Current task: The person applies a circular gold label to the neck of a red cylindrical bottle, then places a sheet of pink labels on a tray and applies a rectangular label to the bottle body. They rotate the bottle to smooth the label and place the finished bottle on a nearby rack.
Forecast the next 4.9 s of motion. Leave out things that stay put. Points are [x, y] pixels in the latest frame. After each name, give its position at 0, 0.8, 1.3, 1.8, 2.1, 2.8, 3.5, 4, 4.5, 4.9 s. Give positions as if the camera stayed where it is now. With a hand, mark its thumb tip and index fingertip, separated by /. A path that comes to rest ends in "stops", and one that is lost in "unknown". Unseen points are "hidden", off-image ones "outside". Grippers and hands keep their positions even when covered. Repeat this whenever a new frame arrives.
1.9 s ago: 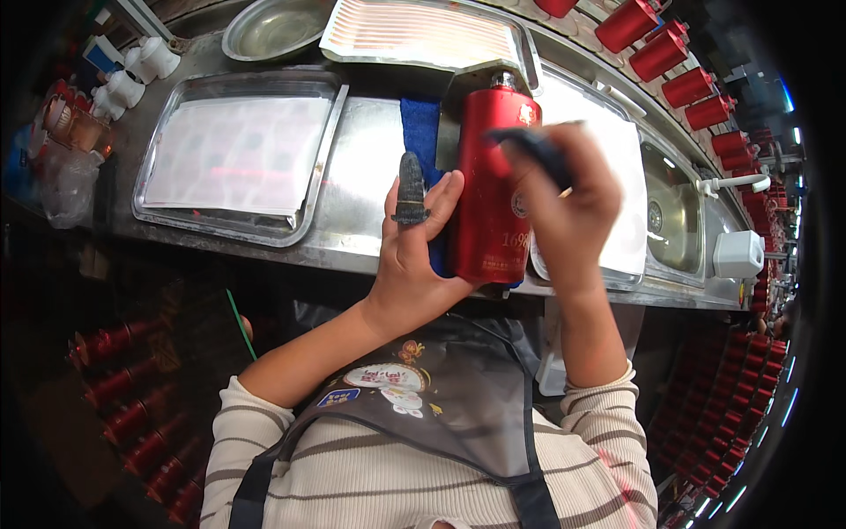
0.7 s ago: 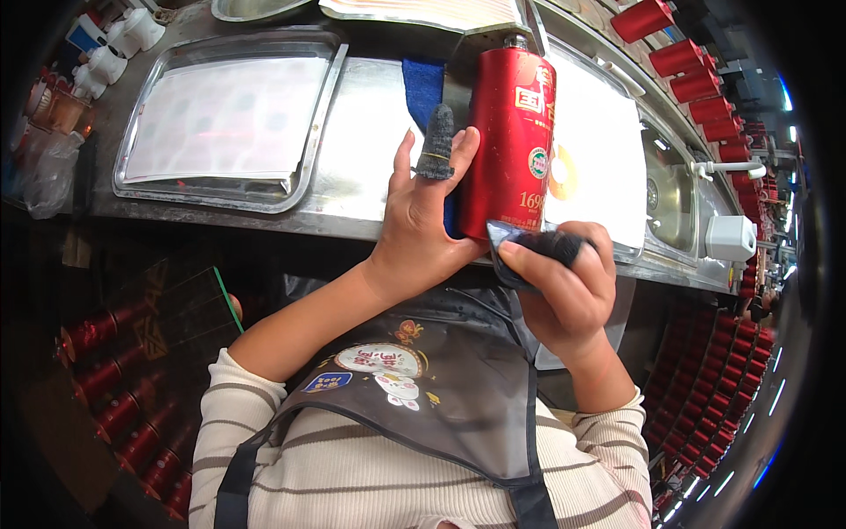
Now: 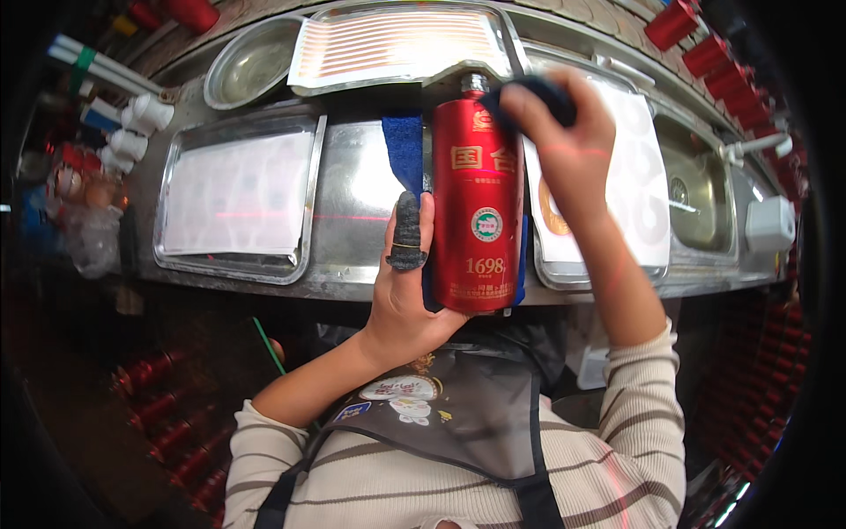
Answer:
dark blue scraper pad: [531, 101] [555, 169] [573, 207] [602, 187] [603, 221] hidden hidden [563, 339] [558, 338] [555, 338]
thin gold strip label: hidden hidden hidden hidden hidden outside [485, 297] [495, 282] stops
left hand: [480, 298]/[428, 196] [473, 296]/[429, 200] [477, 289]/[455, 214] [318, 35]/[291, 44] [325, 31]/[303, 19] outside [429, 301]/[396, 230] [445, 281]/[433, 247] [443, 279]/[431, 270] [442, 280]/[429, 271]
right hand: [507, 139]/[514, 124] [535, 169]/[546, 165] [558, 202]/[569, 205] [588, 131]/[591, 156] [592, 167]/[596, 188] [500, 9]/outside [540, 304]/[552, 308] [547, 274]/[557, 285] [542, 274]/[550, 284] [538, 275]/[547, 284]

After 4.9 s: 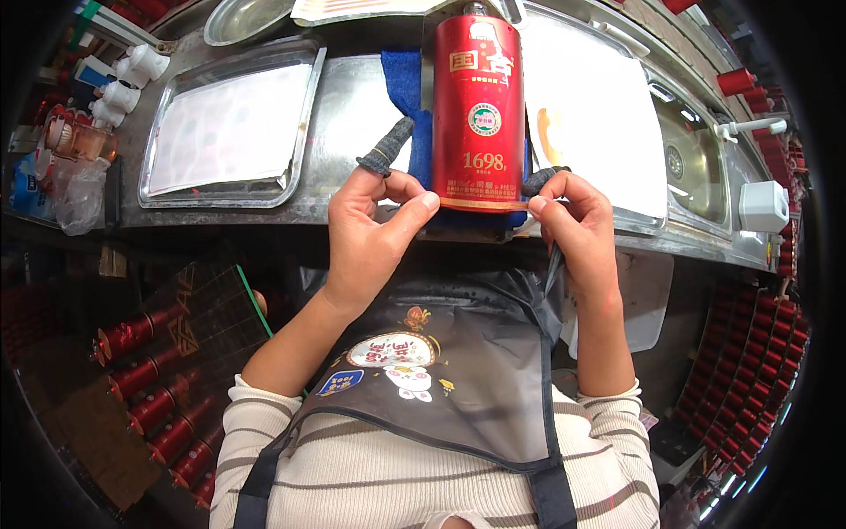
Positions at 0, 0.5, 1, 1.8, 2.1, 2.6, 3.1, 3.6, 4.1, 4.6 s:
thin gold strip label: [482, 205] [485, 206] [487, 207] [484, 212] [484, 208] [502, 209] [480, 207] [504, 211] [473, 220] [450, 210]
left hand: [431, 199]/[418, 190] [454, 193]/[425, 126] [459, 198]/[429, 129] [463, 230]/[452, 157] [500, 215]/[451, 142] [478, 207]/[451, 152] [489, 206]/[446, 142] [472, 202]/[451, 152] [454, 259]/[434, 213] [429, 262]/[420, 218]
right hand: [532, 200]/[542, 210] [520, 185]/[524, 201] [515, 194]/[525, 203] [522, 203]/[532, 197] [529, 204]/[535, 191] [529, 202]/[535, 191] [530, 202]/[537, 191] [527, 201]/[534, 191] [501, 212]/[514, 199] [482, 206]/[498, 197]

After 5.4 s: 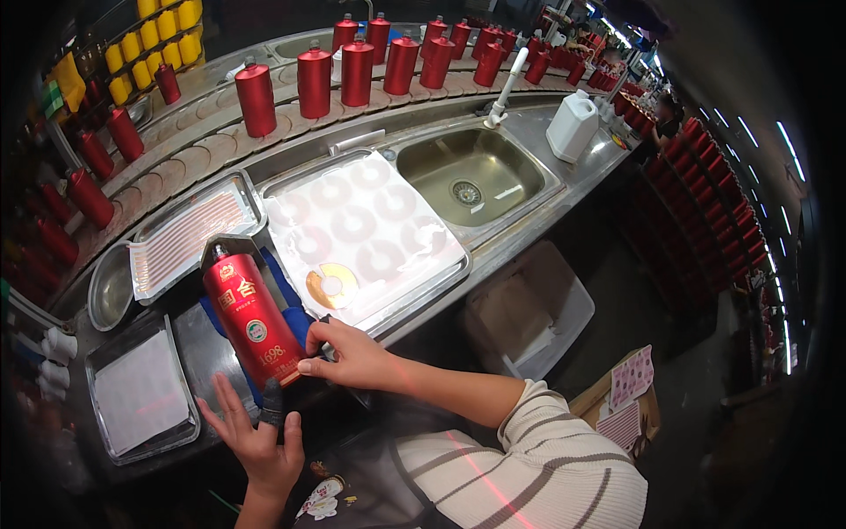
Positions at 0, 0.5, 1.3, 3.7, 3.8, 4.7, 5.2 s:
dark blue scraper pad: [354, 390] [371, 384] [385, 378] hidden hidden hidden hidden
thin gold strip label: [288, 378] [295, 377] [308, 374] [303, 380] [304, 381] [305, 380] [316, 371]
left hand: [290, 417]/[273, 405] [299, 376]/[296, 362] [297, 413]/[280, 404] [293, 411]/[269, 392] [296, 412]/[274, 397] [300, 393]/[270, 368] [306, 402]/[293, 393]
right hand: [300, 371]/[317, 355] [322, 365]/[319, 352] [332, 358]/[347, 355] [324, 369]/[334, 367] [326, 369]/[336, 367] [331, 365]/[337, 362] [331, 359]/[337, 360]

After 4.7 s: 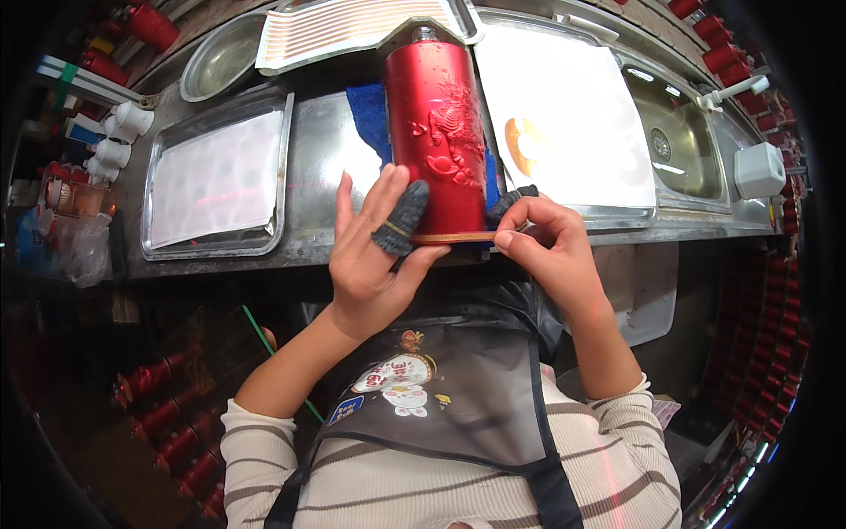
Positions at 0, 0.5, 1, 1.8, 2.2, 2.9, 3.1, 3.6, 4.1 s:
red bottle with gold lettering: [436, 139] [436, 135] [439, 139] [433, 138] [435, 142] [428, 139] [420, 143] [420, 143] [422, 136]
dark blue scraper pad: hidden hidden hidden [530, 289] [514, 297] [483, 311] [485, 309] [489, 302] [493, 296]
thin gold strip label: [456, 238] [477, 234] [454, 236] [460, 231] [459, 235] [466, 234] [448, 240] [456, 236] [432, 237]
left hand: [437, 250]/[421, 202] [439, 263]/[434, 247] [426, 264]/[409, 218] [450, 238]/[441, 185] [420, 272]/[403, 239] [419, 270]/[417, 230] [401, 284]/[395, 249] [400, 278]/[403, 246] [432, 262]/[444, 238]
right hand: [498, 236]/[505, 235] [504, 229]/[508, 234] [499, 234]/[505, 239] [494, 225]/[498, 231] [443, 231]/[496, 207] [449, 238]/[485, 207] [433, 243]/[476, 204] [439, 235]/[476, 206] [480, 229]/[476, 209]

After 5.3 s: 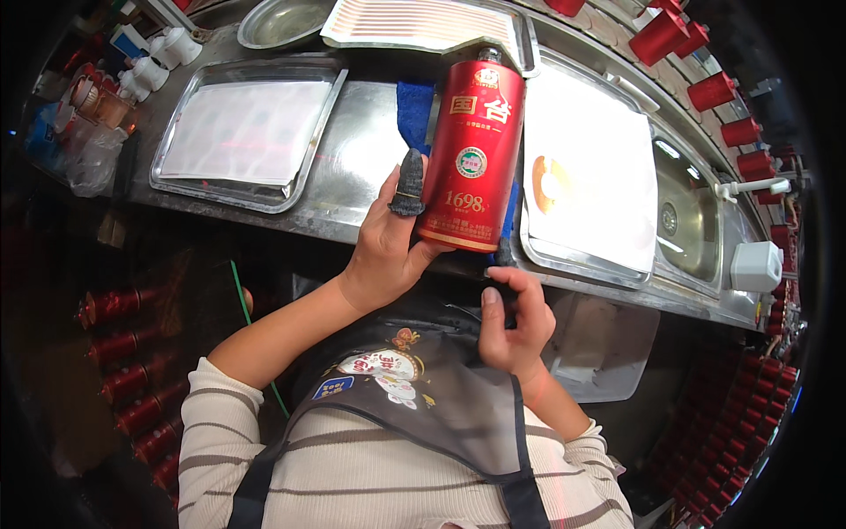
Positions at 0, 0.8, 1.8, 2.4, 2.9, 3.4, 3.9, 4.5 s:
red bottle with gold lettering: [473, 152] [488, 152] [490, 155] [445, 190] [182, 486] [135, 395] [123, 343] hidden
dark blue scraper pad: hidden [521, 304] [555, 273] hidden hidden hidden [414, 251] [534, 223]
thin gold strip label: [457, 242] [480, 243] [473, 243] [493, 286] hidden hidden hidden hidden
left hand: [455, 243]/[428, 165] [445, 232]/[434, 158] [446, 101]/[440, 109] [382, 85]/[372, 85] [179, 483]/[181, 492] [116, 402]/[117, 411] [98, 336]/[90, 343] outside
right hand: [486, 290]/[491, 271] [523, 227]/[533, 216] [551, 273]/[569, 243] [458, 298]/[475, 183] [367, 277]/[329, 263] [380, 265]/[354, 233] [402, 272]/[389, 233] [484, 180]/[475, 160]

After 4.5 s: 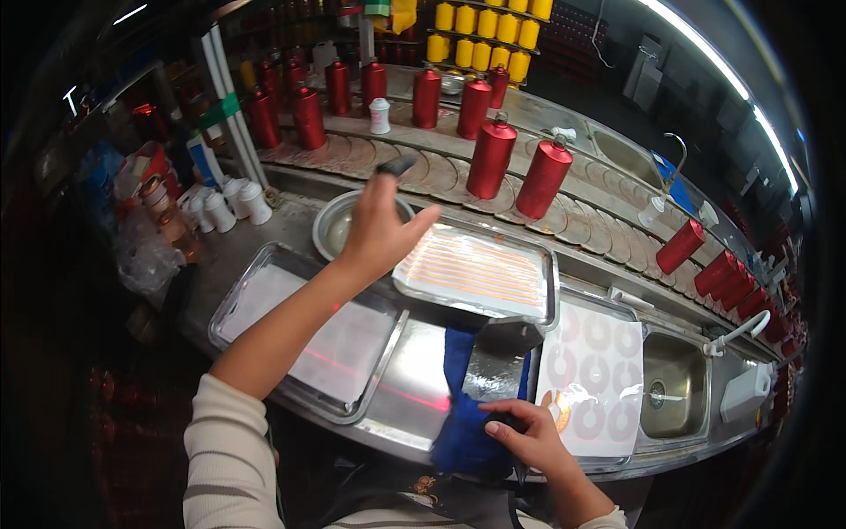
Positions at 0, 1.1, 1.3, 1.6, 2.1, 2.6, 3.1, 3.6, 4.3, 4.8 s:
dark blue scraper pad: [517, 456] [561, 424] [566, 420] [586, 415] [605, 333] [615, 335] [562, 466] [506, 420] [492, 431] [486, 432]
plain red bottle: [492, 159] [409, 373] [425, 376] [418, 378] [414, 396] [442, 381] [443, 367] stops
gold ring-shaped label: [555, 410] [555, 410] [553, 397] [552, 372] [572, 325] [597, 306] [536, 400] [468, 379] [450, 380] [445, 377]
left hand: [426, 210]/[398, 168] [432, 383]/[391, 346] [430, 404]/[400, 358] [416, 411]/[389, 355] [422, 439]/[365, 367] [460, 429]/[409, 339] [440, 457]/[413, 406] [432, 396]/[404, 375] [440, 404]/[417, 341] [430, 390]/[411, 338]
right hand: [484, 426]/[480, 407] [560, 427]/[564, 411] [553, 419]/[560, 402] [570, 381]/[586, 360] [579, 310]/[581, 289] [603, 302]/[605, 300] [547, 407]/[544, 372] [499, 369]/[507, 323] [465, 387]/[491, 314] [463, 384]/[489, 318]

